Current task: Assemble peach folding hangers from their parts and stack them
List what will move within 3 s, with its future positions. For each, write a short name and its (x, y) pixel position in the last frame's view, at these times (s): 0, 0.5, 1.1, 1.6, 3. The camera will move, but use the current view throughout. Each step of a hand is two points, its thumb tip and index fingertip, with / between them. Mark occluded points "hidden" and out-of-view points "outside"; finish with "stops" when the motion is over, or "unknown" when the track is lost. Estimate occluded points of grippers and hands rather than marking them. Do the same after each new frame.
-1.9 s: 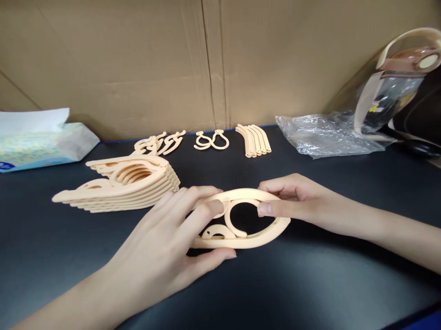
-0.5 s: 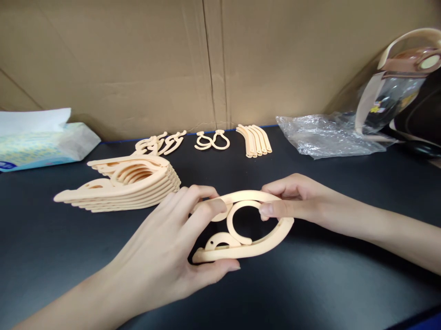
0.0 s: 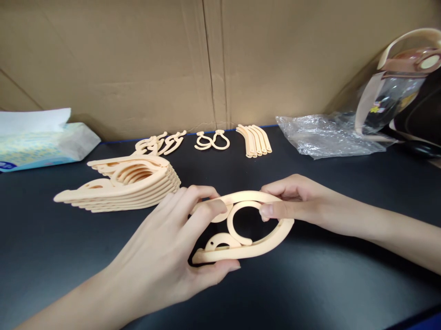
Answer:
peach folded hanger: (243, 226) (241, 227) (239, 231) (242, 227) (115, 173)
left hand: (228, 247)/(225, 213) (226, 249)/(229, 212) (228, 252)/(239, 207) (214, 246)/(236, 184) (110, 186)/(126, 150)
right hand: (251, 212)/(261, 224) (251, 217)/(263, 227) (253, 201)/(258, 229) (269, 152)/(253, 195) (252, 191)/(249, 207)

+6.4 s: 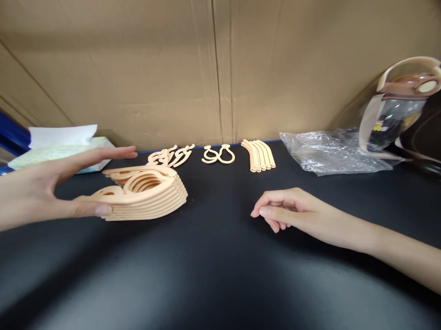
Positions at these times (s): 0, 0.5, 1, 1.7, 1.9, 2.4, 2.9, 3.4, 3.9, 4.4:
pair of curved peach hanger arms: (265, 153) (265, 153) (265, 153) (264, 152) (267, 153) (283, 165) (291, 172) (294, 194) (243, 217) (242, 202)
right hand: (255, 210)/(254, 224) (254, 209)/(252, 221) (254, 209)/(252, 221) (260, 186)/(261, 164) (261, 186)/(264, 165) (276, 178)/(282, 169) (287, 180)/(298, 179) (295, 204)/(295, 203) (262, 224)/(269, 228) (257, 207)/(265, 207)

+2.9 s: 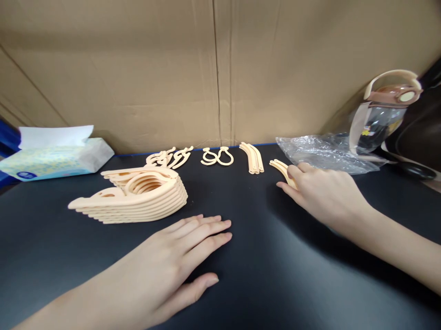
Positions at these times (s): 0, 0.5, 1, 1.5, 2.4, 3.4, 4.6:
pair of curved peach hanger arms: (288, 173) (292, 194) (245, 217) (243, 203) stops
peach hanger hook: (225, 157) (225, 157) (225, 157) (225, 157) (225, 157) (223, 156) (249, 256)
left hand: (211, 270)/(233, 239) (212, 271)/(234, 239) (210, 258)/(234, 226) (211, 248)/(225, 212) (210, 248)/(222, 210) stops
right hand: (284, 182)/(295, 180) (292, 204)/(292, 204) (262, 223)/(269, 228) (257, 207)/(264, 207) (253, 212)/(259, 202) (224, 161)/(228, 163) (249, 276)/(270, 299)

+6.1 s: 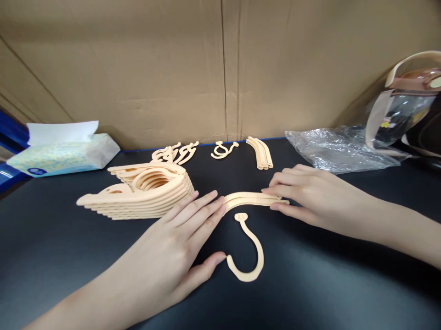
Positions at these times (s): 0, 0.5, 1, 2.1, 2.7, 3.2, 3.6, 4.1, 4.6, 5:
left hand: (220, 249)/(230, 206) (219, 250)/(233, 208) (219, 248)/(234, 207) (221, 249)/(235, 210) (220, 248)/(233, 212) (223, 247)/(234, 212) (224, 248)/(233, 211) (223, 249)/(233, 210) (219, 249)/(235, 210) (214, 237)/(218, 240)
right hand: (272, 203)/(265, 200) (269, 203)/(267, 199) (270, 201)/(269, 199) (269, 200)/(268, 200) (266, 201)/(268, 200) (267, 202)/(269, 199) (266, 203)/(268, 199) (266, 206)/(266, 199) (263, 206)/(262, 194) (264, 197)/(258, 186)

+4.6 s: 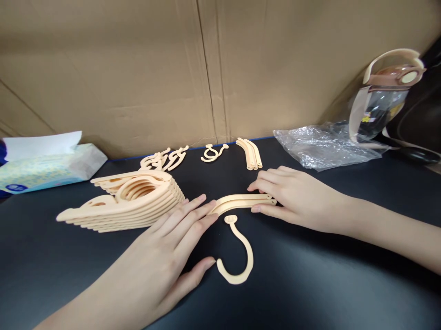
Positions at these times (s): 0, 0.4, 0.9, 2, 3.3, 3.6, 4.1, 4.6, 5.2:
pair of notched peach hanger end pieces: (176, 158) (176, 158) (176, 158) (181, 163) (191, 162) (189, 162) (188, 160) (188, 156) (188, 149)
left hand: (208, 255)/(222, 215) (201, 243)/(206, 246) (202, 245)/(219, 225) (195, 258)/(189, 277) (196, 259)/(188, 277) (196, 258)/(189, 276) (195, 258)/(192, 273) stops
right hand: (251, 208)/(251, 195) (251, 199)/(246, 188) (229, 178)/(228, 170) (189, 160)/(179, 165) (188, 163)/(181, 156) (188, 156)/(188, 152) (192, 153)/(194, 150) (197, 146)/(198, 145) (195, 134)/(195, 136)

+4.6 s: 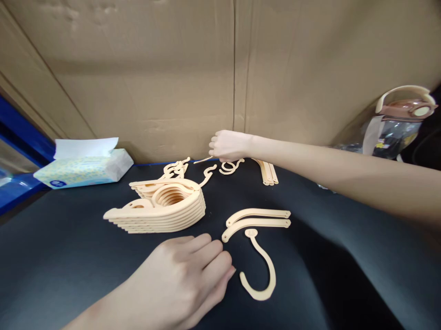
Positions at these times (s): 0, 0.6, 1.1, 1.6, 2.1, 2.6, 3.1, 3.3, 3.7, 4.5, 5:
pair of notched peach hanger end pieces: (209, 166) (212, 160) (209, 174) (210, 177) (209, 176) (207, 176) (234, 164) (279, 211) (308, 238) (318, 247) (316, 254)
left hand: (228, 263)/(222, 280) (227, 266)/(221, 281) (227, 266)/(222, 281) (227, 266)/(222, 280) (228, 265)/(221, 281) (228, 266)/(221, 281) (227, 266)/(222, 280) (228, 265)/(221, 279) (227, 253)/(229, 261) (230, 251)/(226, 264) (231, 252)/(225, 268)
right hand: (218, 157)/(218, 156) (220, 147)/(219, 149) (213, 167)/(209, 167) (217, 172)/(205, 168) (215, 173)/(205, 172) (215, 173)/(211, 173) (250, 167)/(245, 166) (295, 210)/(286, 206) (318, 233)/(310, 234) (319, 238)/(310, 242) (320, 246)/(312, 254)

